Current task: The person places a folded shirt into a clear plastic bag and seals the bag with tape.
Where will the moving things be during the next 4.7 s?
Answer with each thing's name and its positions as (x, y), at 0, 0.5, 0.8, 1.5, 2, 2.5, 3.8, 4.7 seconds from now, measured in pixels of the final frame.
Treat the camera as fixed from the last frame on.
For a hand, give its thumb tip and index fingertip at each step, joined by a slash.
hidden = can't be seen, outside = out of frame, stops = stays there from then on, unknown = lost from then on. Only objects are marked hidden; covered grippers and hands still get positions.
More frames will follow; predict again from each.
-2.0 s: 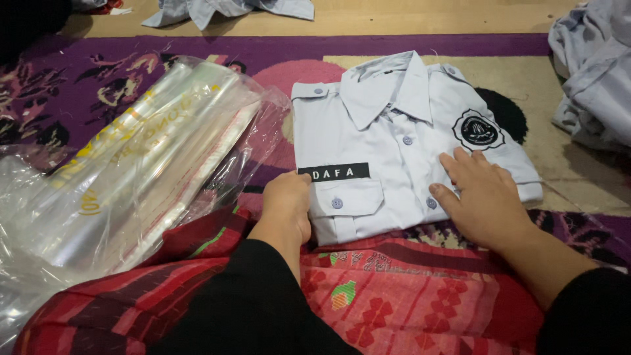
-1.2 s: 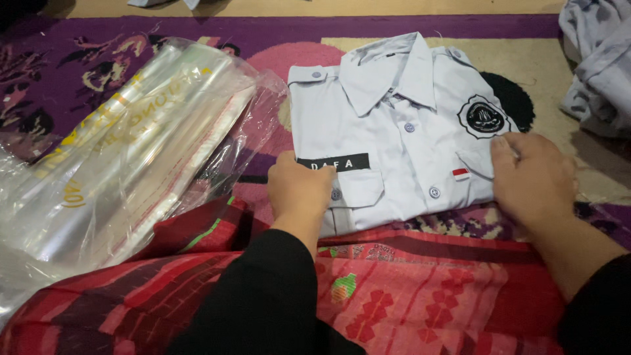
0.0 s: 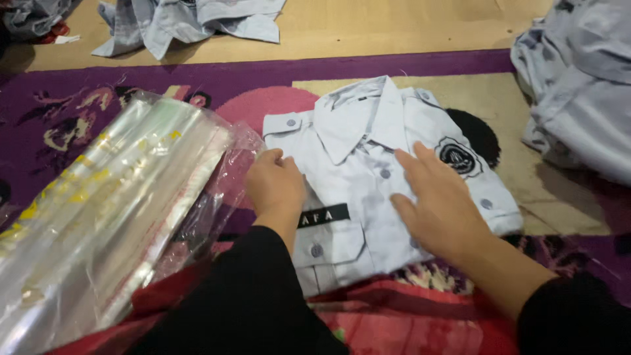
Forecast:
left hand: (286, 162)/(280, 158) (270, 144)/(275, 144) (246, 145)/(260, 148) (277, 164)/(268, 154) (241, 136)/(253, 148) (303, 211)/(271, 206) (340, 134)/(332, 146) (357, 143)/(353, 150)
right hand: (400, 200)/(398, 156) (341, 180)/(351, 142) (342, 181)/(350, 142) (343, 183)/(349, 144) (344, 183)/(348, 144) (419, 209)/(441, 167) (352, 156)/(351, 147) (336, 91)/(342, 98)

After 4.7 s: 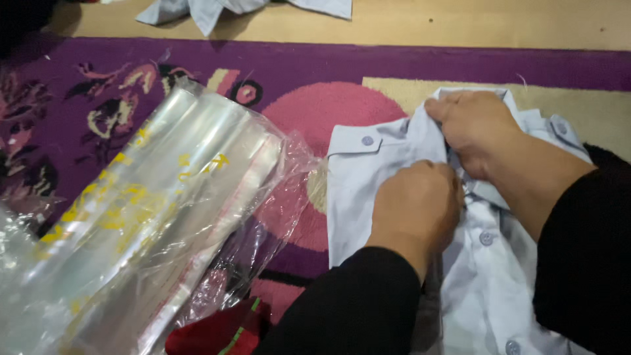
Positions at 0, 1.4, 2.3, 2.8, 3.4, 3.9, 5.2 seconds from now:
light blue uniform shirt with DAFA name tag: (473, 237) (479, 245) (473, 247) (473, 242) (505, 161) (446, 197) (440, 201)
left hand: (445, 188)/(436, 194) (431, 275)/(405, 217) (359, 230)/(333, 211) (366, 196)/(343, 197) (370, 159)/(354, 129) (303, 264)/(310, 249) (335, 242)/(329, 256)
right hand: (422, 103)/(426, 109) (546, 222)/(575, 179) (564, 200)/(603, 182) (556, 204)/(563, 190) outside (598, 267)/(587, 263) (556, 218)/(574, 227)

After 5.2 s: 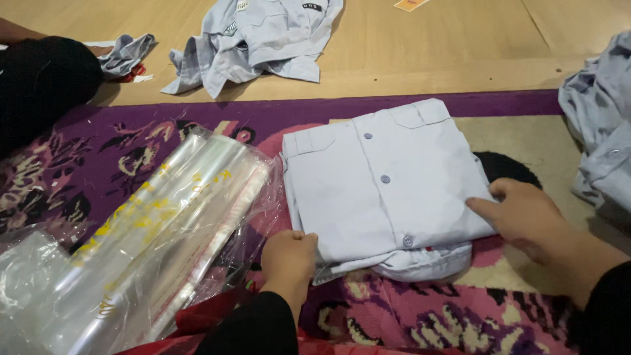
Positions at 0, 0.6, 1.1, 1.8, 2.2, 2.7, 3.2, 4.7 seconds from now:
light blue uniform shirt with DAFA name tag: (385, 192) (416, 229) (417, 230) (418, 232) (417, 228) (418, 230) (418, 227) (426, 215)
left hand: (312, 237)/(309, 249) (315, 200)/(317, 208) (317, 205)/(309, 210) (317, 209)/(317, 213) (313, 209)/(315, 217) (311, 218)/(313, 237) (306, 225)/(304, 245) (431, 252)/(427, 218)
right hand: (469, 198)/(488, 206) (523, 194)/(511, 204) (506, 198)/(504, 200) (536, 182)/(537, 189) (559, 205)/(536, 204) (502, 188)/(509, 211) (514, 203)/(528, 227) (432, 241)/(426, 230)

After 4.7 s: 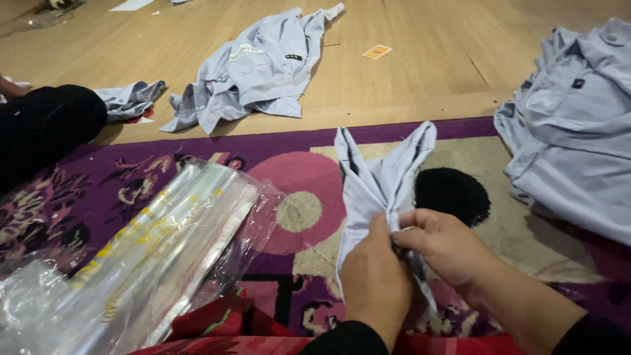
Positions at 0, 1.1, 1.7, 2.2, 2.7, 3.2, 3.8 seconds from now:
light blue uniform shirt with DAFA name tag: (385, 217) (363, 244) (357, 251) (359, 249) (356, 251) (367, 249) (498, 224)
single clear plastic bag: hidden hidden hidden hidden hidden (224, 244) (337, 235)
left hand: (391, 247)/(387, 221) (157, 271)/(165, 264) (177, 264)/(181, 271) (193, 255)/(181, 265) (174, 258)/(166, 255) (257, 261)/(270, 228) (351, 248)/(313, 212)
right hand: (393, 239)/(388, 232) (374, 250)/(382, 248) (369, 257)/(380, 258) (371, 259)/(380, 258) (371, 261)/(377, 259) (381, 250)/(388, 250) (496, 198)/(524, 204)

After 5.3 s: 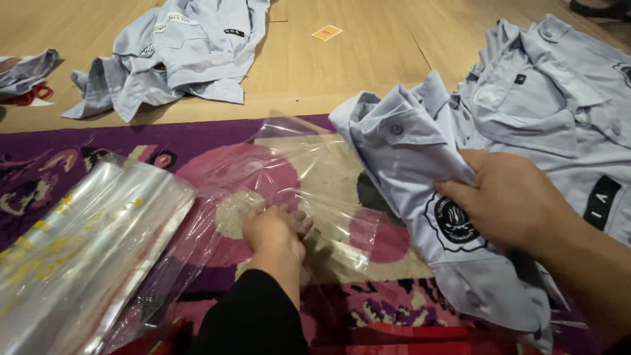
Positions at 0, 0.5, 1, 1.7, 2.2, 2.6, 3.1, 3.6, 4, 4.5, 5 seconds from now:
light blue uniform shirt with DAFA name tag: (449, 212) (433, 243) (440, 223) (441, 217) (470, 216) (429, 227) (462, 253) (432, 249) (429, 235) (435, 260) (413, 245)
single clear plastic bag: (296, 202) (303, 196) (264, 192) (281, 190) (279, 172) (269, 166) (285, 167) (280, 175) (278, 163) (288, 167) (284, 177)
left hand: (296, 257)/(289, 262) (258, 232)/(251, 214) (271, 222)/(264, 216) (288, 248)/(298, 241) (301, 187)/(304, 182) (310, 197)/(317, 191) (319, 213)/(325, 211) (309, 206)/(310, 213) (325, 209)/(308, 198) (308, 203)/(311, 168) (324, 209)/(308, 194)
right hand: (442, 184)/(440, 178) (426, 228)/(415, 220) (436, 202)/(443, 201) (439, 195)/(448, 196) (464, 206)/(470, 204) (451, 232)/(427, 216) (481, 256)/(474, 257) (461, 253)/(435, 245) (469, 248)/(444, 235) (474, 265)/(443, 257) (466, 251)/(425, 238)

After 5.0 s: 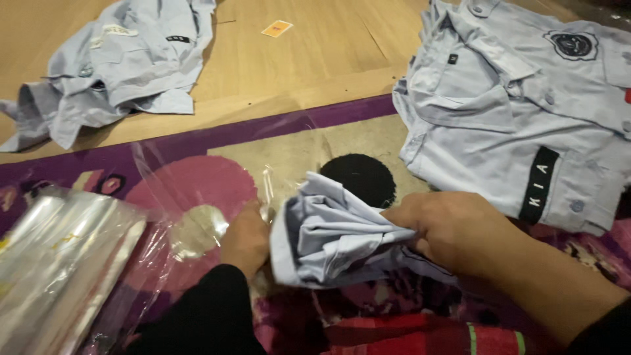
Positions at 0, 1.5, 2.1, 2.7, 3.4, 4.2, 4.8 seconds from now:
light blue uniform shirt with DAFA name tag: (365, 242) (393, 239) (419, 253) (411, 235) (348, 250) (297, 253) (315, 249)
single clear plastic bag: (232, 187) (234, 181) (282, 192) (327, 172) (302, 177) (310, 199) (317, 203)
left hand: (276, 215)/(262, 201) (294, 207)/(296, 214) (331, 162)/(338, 171) (282, 149)/(275, 157) (240, 201)/(298, 206) (220, 248)/(260, 246) (256, 269)/(264, 252)
right hand: (416, 241)/(376, 232) (429, 246)/(398, 235) (403, 230)/(376, 210) (398, 190)/(381, 190) (323, 211)/(316, 206) (330, 204)/(364, 179) (369, 249)/(361, 219)

